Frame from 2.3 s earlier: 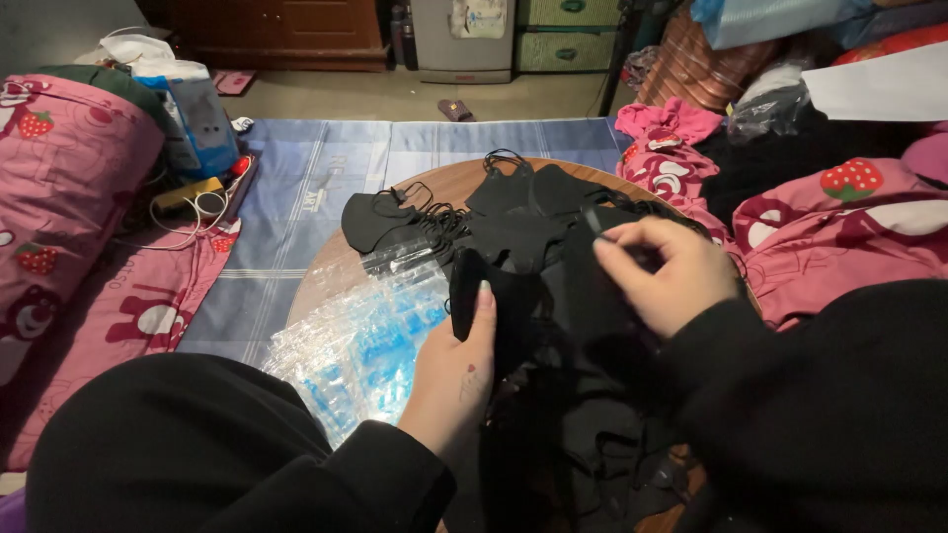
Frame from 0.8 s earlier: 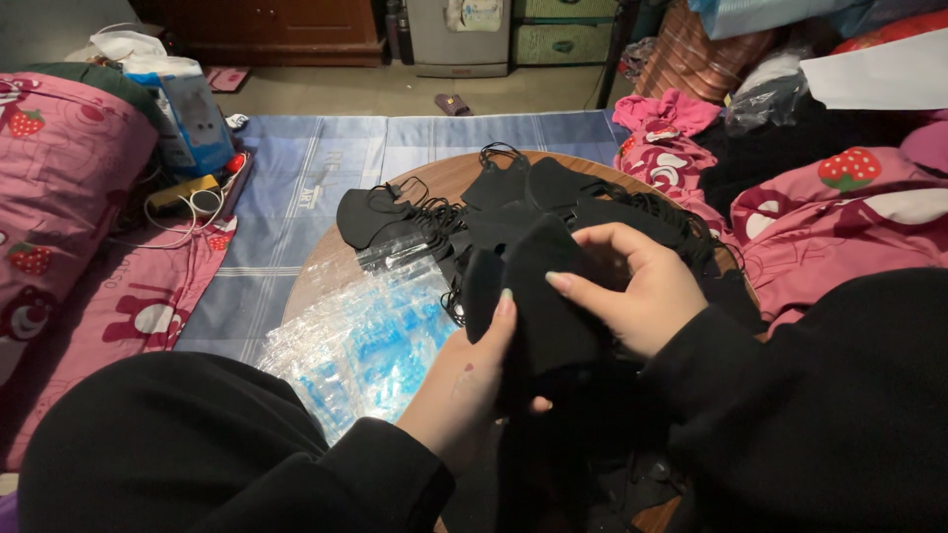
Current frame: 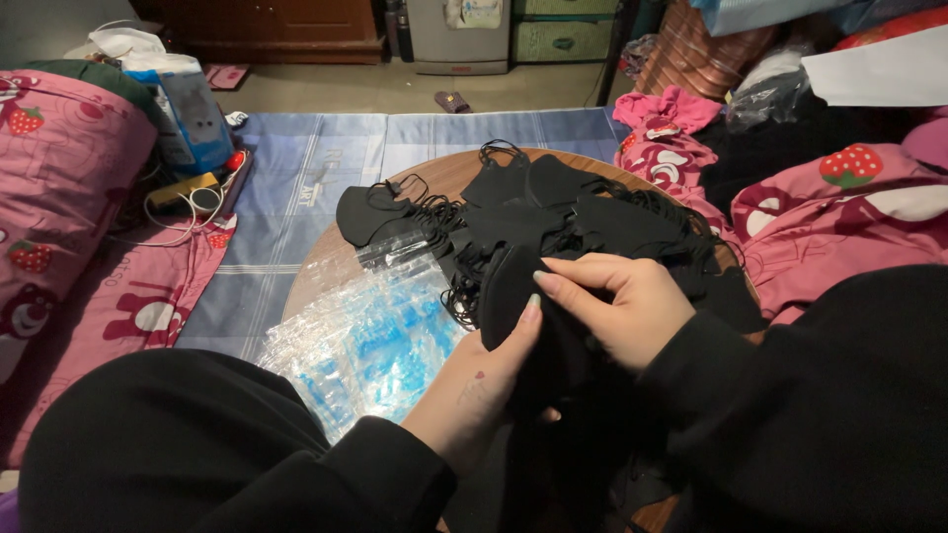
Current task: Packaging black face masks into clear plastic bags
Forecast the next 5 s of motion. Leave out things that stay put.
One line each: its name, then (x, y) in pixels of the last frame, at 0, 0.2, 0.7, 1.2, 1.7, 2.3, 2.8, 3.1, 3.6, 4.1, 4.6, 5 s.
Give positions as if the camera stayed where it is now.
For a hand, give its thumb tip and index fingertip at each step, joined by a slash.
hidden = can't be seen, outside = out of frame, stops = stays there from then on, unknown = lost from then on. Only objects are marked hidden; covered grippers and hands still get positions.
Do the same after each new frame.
stack of black face masks: (530, 323) (533, 323) (536, 334) (531, 334) (481, 306) (474, 306) (475, 306) (475, 304) (476, 305) (477, 306) (495, 314) (485, 303)
black face mask: hidden hidden hidden hidden (564, 293) (567, 299) (562, 294) (562, 293) (563, 293) (582, 286) (599, 254) (561, 291)
left hand: (537, 303)/(561, 350) (538, 308)/(559, 353) (536, 342)/(537, 372) (531, 323)/(537, 378) (452, 276)/(498, 327) (441, 273)/(496, 322) (444, 273)/(495, 325) (442, 274)/(495, 327) (440, 274)/(499, 328) (443, 274)/(503, 330) (473, 280)/(526, 329) (501, 285)/(551, 317)
right hand: (551, 291)/(545, 272) (552, 292)/(543, 274) (528, 322)/(507, 258) (539, 317)/(515, 260) (585, 315)/(592, 286) (597, 333)/(601, 282) (572, 331)/(582, 275) (571, 331)/(581, 278) (576, 334)/(584, 275) (606, 241)/(614, 247) (647, 204)/(644, 205) (589, 245)/(600, 235)

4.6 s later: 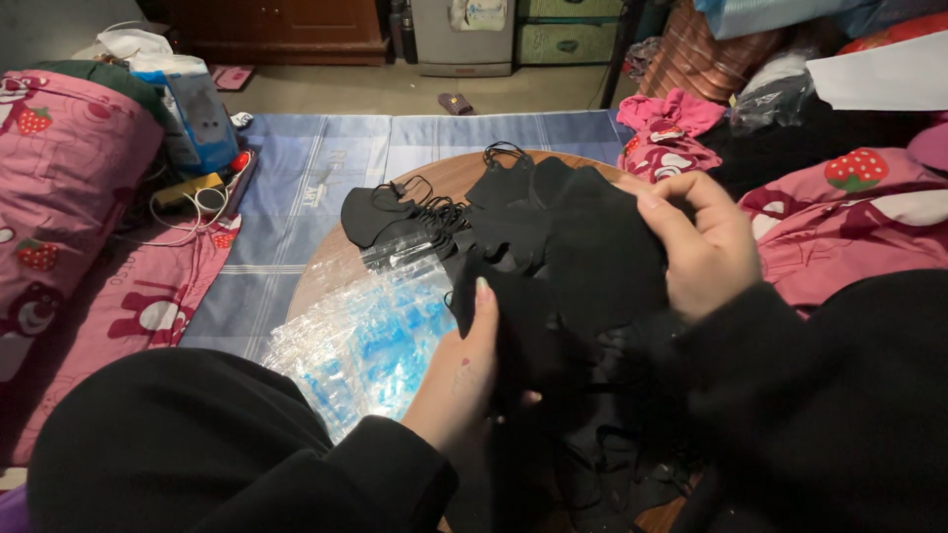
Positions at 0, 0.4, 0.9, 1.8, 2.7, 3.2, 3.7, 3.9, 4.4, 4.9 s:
stack of black face masks: (501, 314) (490, 303) (484, 297) (544, 331) (546, 349) (523, 322) (474, 305) (480, 304) (487, 305) (496, 309)
black face mask: (604, 255) (566, 292) (561, 311) (555, 328) hidden hidden hidden hidden hidden hidden
black face mask: hidden hidden hidden hidden (565, 273) (564, 290) (563, 301) (565, 297) stops
left hand: (479, 280)/(531, 330) (507, 285)/(556, 317) (503, 289)/(560, 323) (541, 304)/(575, 348) (546, 357)/(552, 372) (512, 305)/(522, 345) (459, 272)/(487, 322) (457, 279)/(498, 320) (472, 282)/(504, 324) (481, 286)/(513, 323)
right hand: (653, 206)/(650, 206) (594, 246)/(606, 236) (574, 274)/(568, 245) (554, 289)/(540, 267) (525, 346)/(503, 310) (552, 339)/(544, 284) (580, 339)/(593, 283) (572, 352)/(581, 285) (581, 343)/(594, 270) (577, 312)/(591, 280)

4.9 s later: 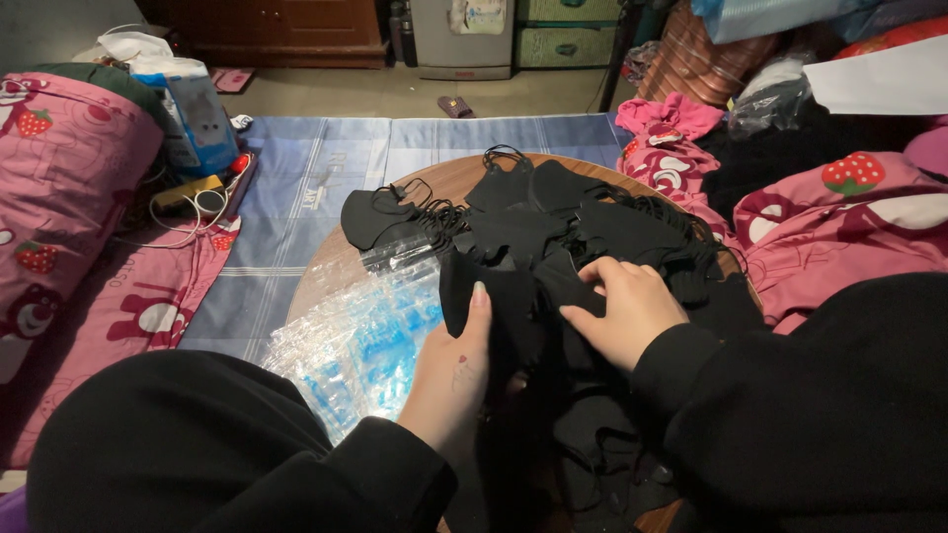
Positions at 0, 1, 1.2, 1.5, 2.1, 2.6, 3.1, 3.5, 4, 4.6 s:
stack of black face masks: (495, 311) (502, 317) (502, 317) (504, 317) (507, 319) stops
left hand: (480, 288)/(511, 325) (489, 296)/(516, 332) (490, 295)/(519, 335) (490, 295)/(520, 331) (493, 299)/(525, 341) (498, 299)/(526, 341) stops
right hand: (575, 314)/(589, 283) (568, 317)/(579, 290) (568, 318)/(578, 293) (566, 319)/(576, 294) (563, 324)/(576, 295) (566, 330)/(576, 307) (565, 331)/(577, 310) stops

